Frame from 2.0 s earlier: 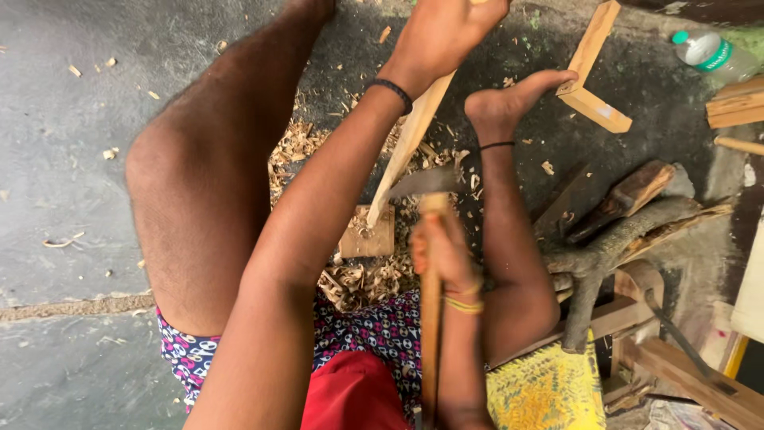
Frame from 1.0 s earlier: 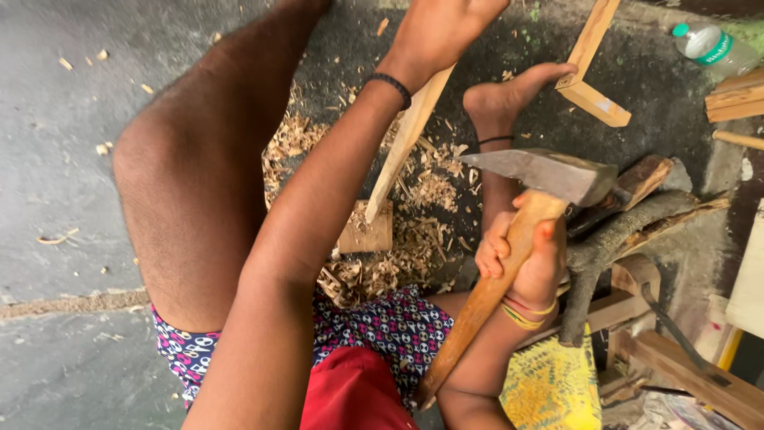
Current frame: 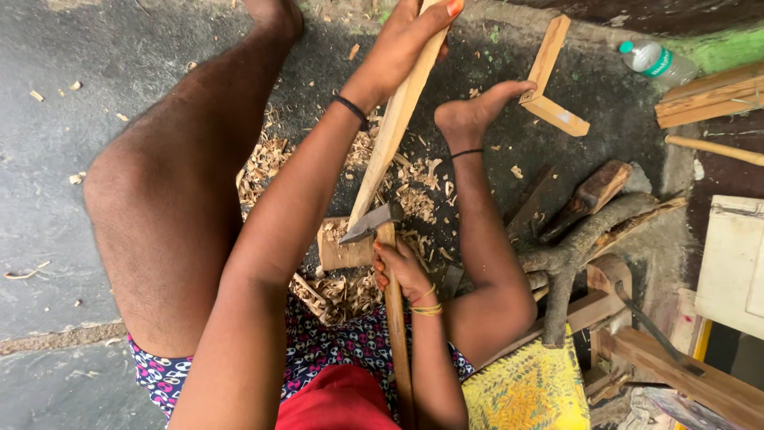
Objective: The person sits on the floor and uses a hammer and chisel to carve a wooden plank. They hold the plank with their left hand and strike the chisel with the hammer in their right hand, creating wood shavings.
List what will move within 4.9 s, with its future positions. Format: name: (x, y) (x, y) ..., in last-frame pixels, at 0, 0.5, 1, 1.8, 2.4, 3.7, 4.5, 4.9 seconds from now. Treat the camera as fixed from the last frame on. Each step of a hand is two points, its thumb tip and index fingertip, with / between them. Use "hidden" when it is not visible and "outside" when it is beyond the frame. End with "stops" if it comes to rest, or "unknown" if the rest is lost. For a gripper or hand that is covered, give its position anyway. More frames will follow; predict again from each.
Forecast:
long tapered wooden plank: (403, 100) (410, 101) (413, 105) (416, 111) (414, 108) (417, 101) (426, 112) (412, 112)
adze-like hammer with wooden handle: (390, 277) (395, 276) (524, 256) (551, 248) (449, 245) (408, 255) (407, 271) (512, 256)
left hand: (450, 11)/(450, 19) (467, 21)/(452, 21) (470, 21)/(453, 18) (477, 23)/(461, 10) (473, 26)/(454, 8) (475, 23)/(456, 7) (484, 34)/(460, 18) (469, 22)/(446, 10)
right hand: (376, 246)/(378, 248) (386, 244)/(384, 245) (522, 221)/(515, 200) (565, 207)/(557, 187) (443, 196)/(438, 192) (400, 206)/(400, 208) (394, 226)/(391, 226) (517, 209)/(512, 198)

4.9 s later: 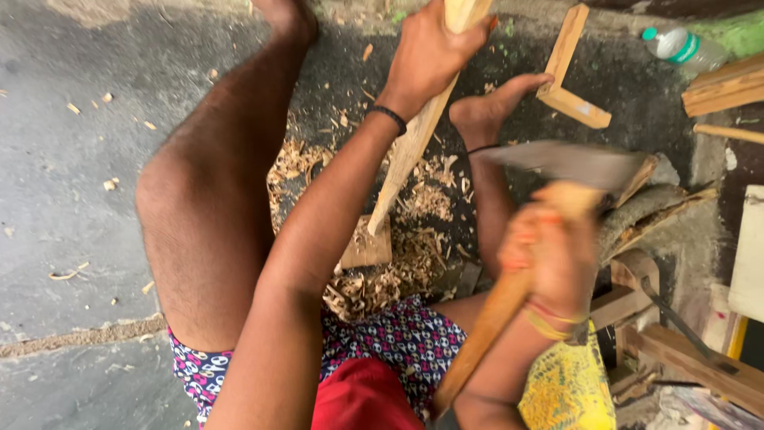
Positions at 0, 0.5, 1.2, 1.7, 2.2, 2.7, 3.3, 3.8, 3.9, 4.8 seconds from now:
long tapered wooden plank: (429, 115) (441, 118) (445, 122) (432, 117) (430, 116) (441, 112) (431, 108) (434, 100) (434, 106) (434, 111)
adze-like hammer with wooden handle: (530, 263) (421, 274) (418, 279) (546, 269) (450, 266) (418, 272) (465, 261) (482, 257) (517, 262) (491, 262)
left hand: (488, 23)/(464, 10) (504, 32)/(489, 14) (508, 29)/(492, 14) (495, 27)/(483, 22) (497, 26)/(478, 14) (506, 24)/(488, 10) (491, 18)/(475, 7) (494, 15)/(473, 7) (491, 17)/(472, 11) (499, 22)/(481, 12)
right hand: (537, 215)/(530, 204) (409, 229)/(408, 229) (410, 233)/(407, 228) (558, 232)/(544, 219) (442, 217)/(441, 222) (409, 223)/(407, 223) (459, 217)/(454, 216) (478, 212)/(471, 219) (519, 222)/(509, 221) (487, 217)/(479, 210)

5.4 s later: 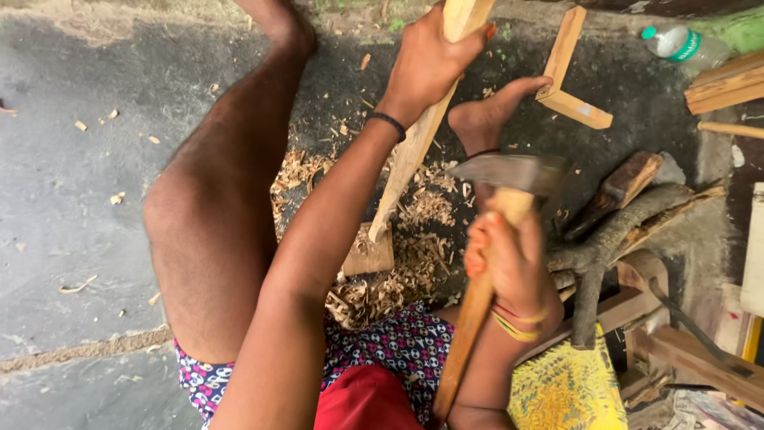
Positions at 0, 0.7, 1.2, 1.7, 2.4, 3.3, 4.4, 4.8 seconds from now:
adze-like hammer with wooden handle: (489, 263) (492, 260) (423, 266) (458, 260) (530, 267) (428, 266) (469, 262) (446, 269)
left hand: (486, 30)/(464, 12) (486, 26)/(472, 14) (483, 41)/(469, 36) (475, 22)/(464, 15) (491, 32)/(474, 22) (498, 33)/(485, 19) (488, 28)/(469, 13) (508, 31)/(495, 17)
right hand: (490, 218)/(485, 211) (491, 220)/(488, 211) (412, 227)/(408, 226) (444, 223)/(442, 213) (527, 231)/(522, 220) (417, 232)/(418, 222) (459, 213)/(456, 219) (439, 229)/(437, 230)

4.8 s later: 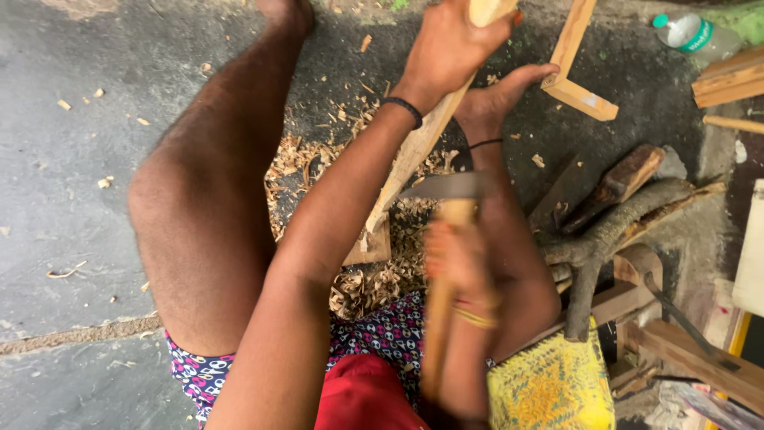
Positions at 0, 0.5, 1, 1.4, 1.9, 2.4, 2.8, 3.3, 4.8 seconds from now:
long tapered wooden plank: (443, 107) (436, 106) (435, 107) (431, 106) (425, 104) (444, 76) (463, 104) (445, 108) (459, 97)
adze-like hammer with wooden handle: (445, 265) (498, 254) (414, 275) (482, 268) (431, 271) (411, 276) (403, 276) (399, 270) (428, 271)
left hand: (512, 18)/(498, 2) (504, 14)/outside (499, 15)/outside (494, 13)/(477, 1) (482, 18)/(454, 4) (496, 20)/(486, 3) (513, 85)/(507, 56) (489, 81)/(487, 58) (513, 53)/(504, 49)
right hand: (439, 225)/(437, 225) (493, 211)/(490, 205) (403, 236)/(401, 240) (471, 226)/(465, 223) (421, 228)/(421, 227) (396, 244)/(395, 238) (386, 239)/(386, 232) (383, 236)/(384, 230) (421, 225)/(420, 218)

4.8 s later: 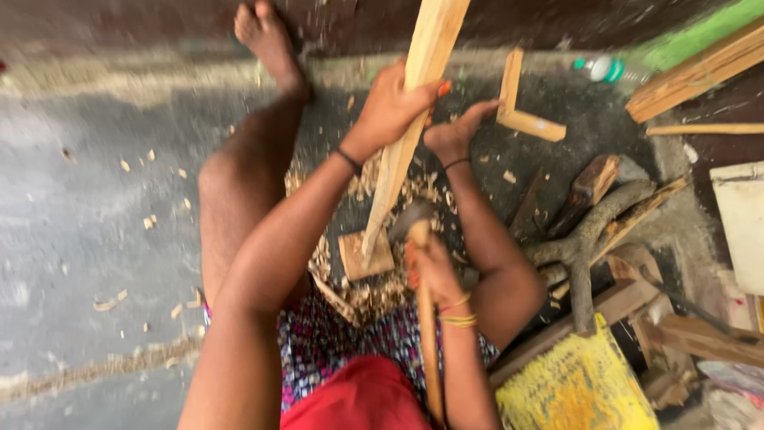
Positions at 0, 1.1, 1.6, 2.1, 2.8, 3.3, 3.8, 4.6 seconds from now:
long tapered wooden plank: (412, 122) (410, 112) (402, 107) (401, 108) (401, 108) (395, 103) (402, 103) (395, 104)
adze-like hammer with wooden handle: (424, 287) (452, 286) (484, 297) (433, 276) (410, 282) (470, 291) (499, 288) (495, 274)
left hand: (442, 84)/(438, 84) (436, 85)/(429, 93) (431, 66)/(426, 66) (427, 63)/(421, 66) (427, 65)/(422, 65) (427, 60)/(421, 65) (432, 59)/(428, 59) (428, 56)/(427, 53)
right hand: (412, 245)/(410, 239) (454, 252)/(442, 236) (493, 265)/(473, 238) (428, 223)/(421, 219) (402, 238)/(393, 236) (484, 254)/(464, 236) (514, 257)/(490, 228) (509, 244)/(488, 219)

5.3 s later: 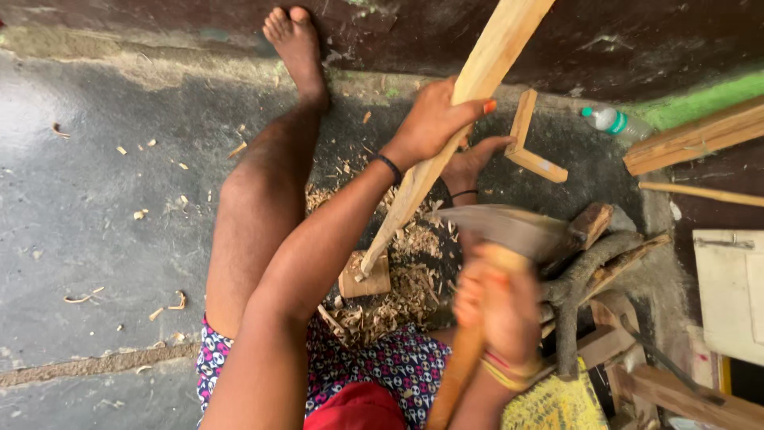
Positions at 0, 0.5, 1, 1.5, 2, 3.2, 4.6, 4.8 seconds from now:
long tapered wooden plank: (449, 134) (444, 133) (437, 140) (439, 139) (440, 127) (440, 132) (441, 128) (429, 129)
adze-like hammer with wooden handle: (483, 308) (408, 305) (551, 330) (448, 309) (419, 293) (530, 315) (459, 300) (530, 301)
left hand: (488, 102)/(478, 100) (482, 97)/(475, 99) (478, 98)/(468, 100) (476, 101)/(467, 102) (479, 93)/(473, 90) (484, 91)/(475, 86) (481, 85)/(469, 87) (469, 82)/(463, 82)
right hand: (495, 272)/(480, 251) (403, 257)/(398, 262) (582, 317)/(553, 277) (454, 259)/(442, 256) (417, 248)/(411, 249) (547, 299)/(529, 265) (463, 253)/(451, 245) (549, 282)/(525, 256)

